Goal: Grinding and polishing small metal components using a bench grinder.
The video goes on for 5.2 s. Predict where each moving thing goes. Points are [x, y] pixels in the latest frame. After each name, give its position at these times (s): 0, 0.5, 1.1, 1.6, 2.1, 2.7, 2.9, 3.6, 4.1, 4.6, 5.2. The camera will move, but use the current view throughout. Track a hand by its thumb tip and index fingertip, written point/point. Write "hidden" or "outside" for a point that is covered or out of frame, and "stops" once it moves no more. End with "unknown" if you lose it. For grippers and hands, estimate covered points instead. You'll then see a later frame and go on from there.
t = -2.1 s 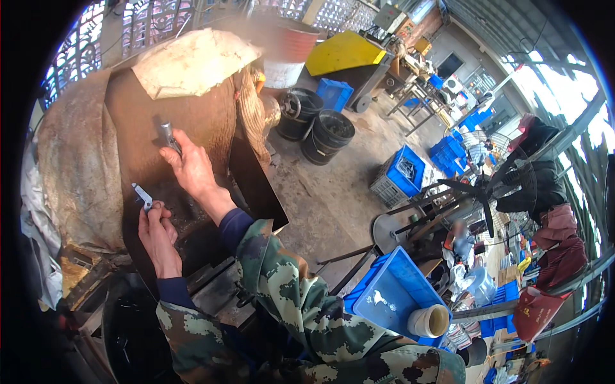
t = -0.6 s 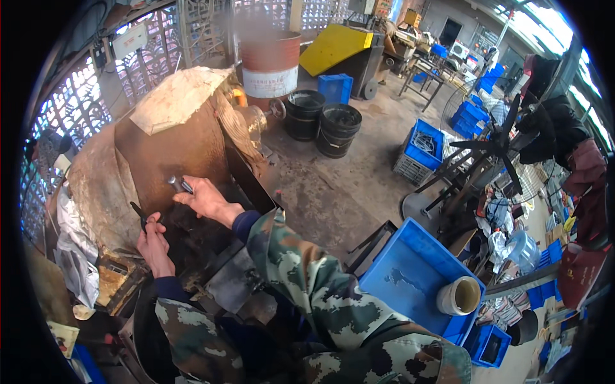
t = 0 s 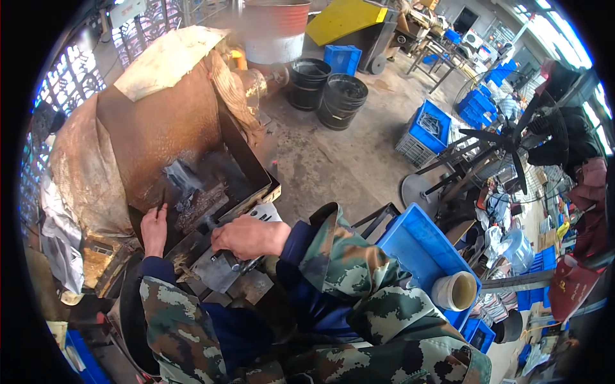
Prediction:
hinged grinding jig with steel lever handle: [223, 246] [215, 253] [215, 253] [215, 253] [215, 253] [215, 258] [207, 252] [142, 140] [142, 139] [149, 138] [148, 139]
bunch of shiny ground plier halves: [219, 253] [218, 184] [223, 168] [223, 176] [228, 178] [235, 263] [231, 247] [171, 129] [172, 126] [173, 113] [170, 113]
single steel plier half: [160, 203] [167, 186] [168, 185] [182, 201] [176, 207] [180, 203] [180, 203] hidden hidden hidden hidden
single steel plier half: [188, 196] [212, 193] [218, 173] [224, 184] [232, 189] hidden hidden hidden hidden hidden hidden
left hand: [160, 208]/[161, 207] [168, 201]/[169, 201] [171, 193]/[179, 191] [181, 212]/[184, 202] [177, 209]/[178, 204] [161, 214]/[162, 214] [157, 209]/[158, 209] [166, 192]/[160, 186] [159, 197]/[155, 191] [127, 298]/[128, 294] [182, 333]/[175, 336]
right hand: [233, 250]/[218, 247] [199, 199]/[200, 195] [196, 175]/[194, 176] [205, 179]/[205, 182] [218, 169]/[217, 178] [247, 256]/[226, 253] [239, 247]/[217, 243] [153, 137]/[160, 133] [150, 135]/[161, 128] [153, 126]/[164, 122] [152, 127]/[165, 120]

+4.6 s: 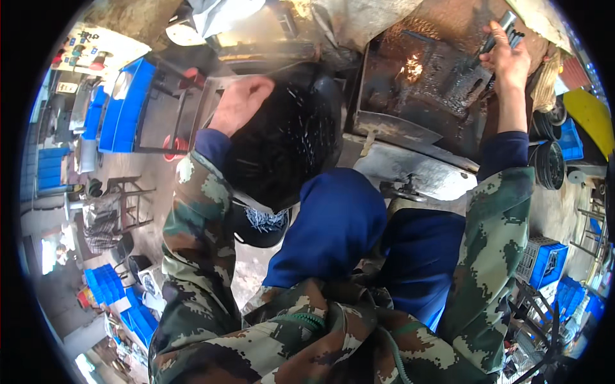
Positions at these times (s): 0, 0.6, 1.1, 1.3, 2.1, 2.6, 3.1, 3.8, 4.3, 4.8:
bunch of dark plier blanks: hidden hidden hidden hidden hidden [269, 115] [282, 116] [404, 92] [468, 94] [457, 78]
left hand: [266, 88]/[270, 86] [269, 162]/[257, 155] [260, 157]/[253, 154] [259, 149]/[259, 153] [248, 151]/[241, 152] [260, 131]/[254, 138] [275, 128]/[269, 138] [387, 105]/[368, 109] [456, 102]/[439, 91] [446, 92]/[432, 86]
right hand: [491, 22]/[493, 30] [491, 22]/[495, 30] [491, 22]/[499, 32] [492, 23]/[496, 32] [495, 26]/[493, 30] [492, 22]/[489, 26] [491, 23]/[489, 26] [490, 23]/[488, 25] [487, 24]/[484, 25] [486, 23]/[482, 22]

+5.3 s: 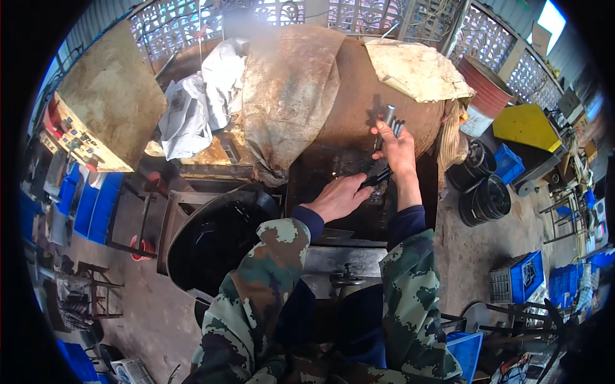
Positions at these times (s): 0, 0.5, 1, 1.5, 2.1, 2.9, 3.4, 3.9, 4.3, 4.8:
hinged grinding jig with steel lever handle: [386, 122] [387, 120] [388, 123] [388, 120] [396, 128] [373, 272] stops
bunch of shiny ground plier halves: [397, 130] [396, 128] [402, 131] [400, 129] [405, 134] [366, 272] [410, 211] [413, 206] [425, 213] [437, 218]
bunch of dark plier blanks: [377, 179] [364, 159] [365, 161] [343, 148] [346, 148] [343, 189] [344, 168] [362, 175] [340, 170] [338, 185]
single steel plier half: hidden hidden hidden hidden hidden [359, 199] [359, 199] [387, 191] [397, 202] [408, 206]
left hand: [370, 189]/[362, 186] [367, 168]/[361, 168] [369, 168]/[367, 174] [345, 157]/[349, 167] [348, 156]/[348, 152] [341, 191]/[337, 188] [350, 179]/[350, 182] [372, 188]/[372, 194] [341, 184]/[343, 189] [338, 193]/[339, 188]
right hand: [379, 122]/[378, 120] [380, 122]/[379, 120] [383, 124]/[383, 123] [381, 121]/[384, 118] [385, 126]/[386, 127] [373, 277]/[362, 265] [399, 203]/[394, 199] [395, 196]/[393, 193] [411, 203]/[406, 196] [426, 211]/[417, 199]

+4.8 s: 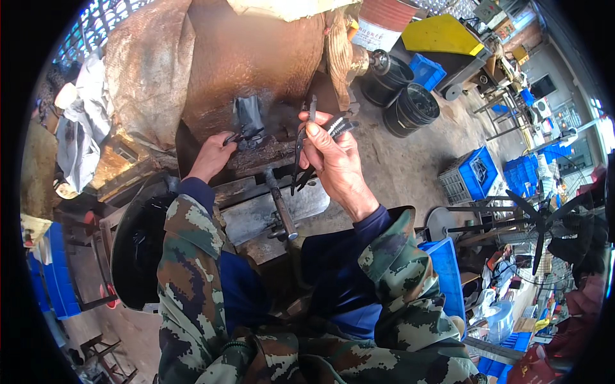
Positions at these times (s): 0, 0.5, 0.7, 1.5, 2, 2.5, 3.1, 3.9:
hinged grinding jig with steel lever handle: [283, 212] [283, 212] [283, 212] [283, 212] [283, 212] [284, 216] [288, 209] [261, 62]
bunch of shiny ground plier halves: [333, 130] [349, 134] [345, 134] [301, 131] [302, 179] [285, 224] [292, 220] [279, 65]
bunch of dark plier blanks: [234, 138] [232, 132] [221, 116] [245, 122] [226, 136] [234, 143] [215, 124] [219, 110]
single steel plier half: [305, 131] [327, 149] [323, 149] [270, 123] hidden hidden hidden hidden
left hand: [235, 146]/[237, 141] [234, 140]/[236, 137] [226, 126]/[231, 124] [255, 126]/[261, 130] [237, 142]/[239, 142] [237, 147]/[242, 140] [218, 132]/[220, 137] [226, 119]/[227, 124]
right hand: [314, 125]/[303, 117] [338, 135]/[319, 121] [335, 137]/[317, 122] [282, 124]/[280, 121] [298, 185]/[294, 175] [303, 222]/[281, 215] [302, 216]/[280, 204] [253, 68]/[260, 70]

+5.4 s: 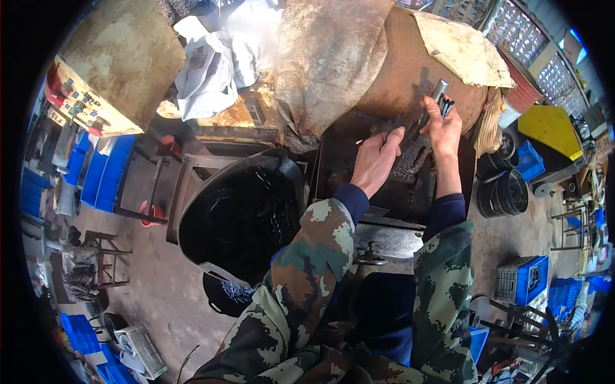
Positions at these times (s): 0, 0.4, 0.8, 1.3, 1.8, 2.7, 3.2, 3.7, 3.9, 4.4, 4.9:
hinged grinding jig with steel lever handle: [434, 98] [434, 99] [436, 97] [422, 244] [406, 261] [409, 260] [409, 260] [409, 260] [409, 260] [409, 260] [415, 258]
bunch of shiny ground plier halves: [445, 107] [444, 107] [445, 106] [427, 234] [419, 241] [465, 200] [470, 208] [471, 213] [472, 213] [436, 235] [407, 257]
bunch of dark plier blanks: [390, 134] [389, 133] [388, 123] [387, 130] [381, 161] [397, 146] [381, 160] [381, 163] [382, 164] [351, 138] [344, 126]
single steel plier half: [406, 183] [406, 183] [406, 183] [406, 183] [406, 183] [442, 193] [446, 205] [454, 207] [456, 207] hidden hidden
left hand: [398, 131]/[394, 154] [398, 127]/[395, 155] [401, 131]/[398, 136] [389, 142]/[385, 147] [374, 169]/[372, 167] [405, 161]/[402, 166] [374, 166]/[374, 167] [372, 170]/[379, 165] [375, 166]/[382, 163] [354, 146]/[350, 149] [346, 137]/[349, 143]
right hand: [425, 98]/[429, 96] [426, 98]/[430, 97] [425, 97]/[429, 95] [406, 241]/[409, 225] [408, 248]/[401, 238] [451, 186]/[448, 181] [455, 195]/[452, 191] [465, 198]/[457, 193] [468, 200]/[460, 194] [423, 230]/[423, 224] [402, 259]/[400, 242]

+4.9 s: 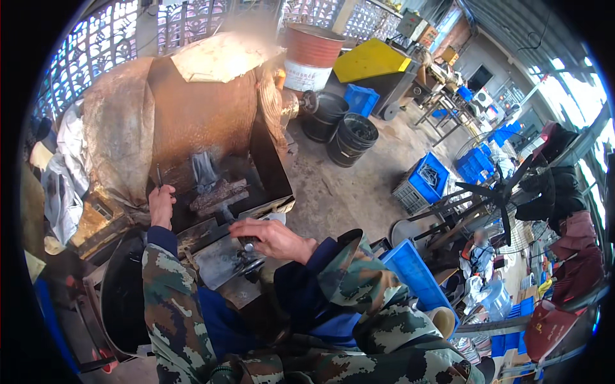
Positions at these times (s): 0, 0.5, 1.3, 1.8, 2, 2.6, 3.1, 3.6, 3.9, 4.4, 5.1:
hinged grinding jig with steel lever handle: [241, 236] [203, 131] [196, 110] stops
bunch of shiny ground plier halves: [250, 241] [212, 137] [203, 118] [203, 117] [203, 117] [209, 115] stops
bunch of dark plier blanks: [160, 180] [163, 171] [176, 168] [176, 163] [174, 166] [181, 159] [185, 157] [186, 158] [187, 157] [188, 157] [194, 160]
left hand: [165, 186]/[170, 190] [163, 180]/[167, 177] [180, 172]/[180, 182] [168, 166]/[179, 182] [168, 168]/[178, 181] [181, 168]/[184, 180] [182, 170]/[186, 180] [182, 169]/[186, 181] [183, 170]/[187, 181] [184, 169]/[187, 181] [188, 171]/[191, 180]
right hand: [248, 246]/[233, 234] [193, 142]/[199, 133] [191, 120]/[198, 111] [190, 122]/[197, 112] [188, 123]/[194, 114] [190, 119]/[203, 109] stops

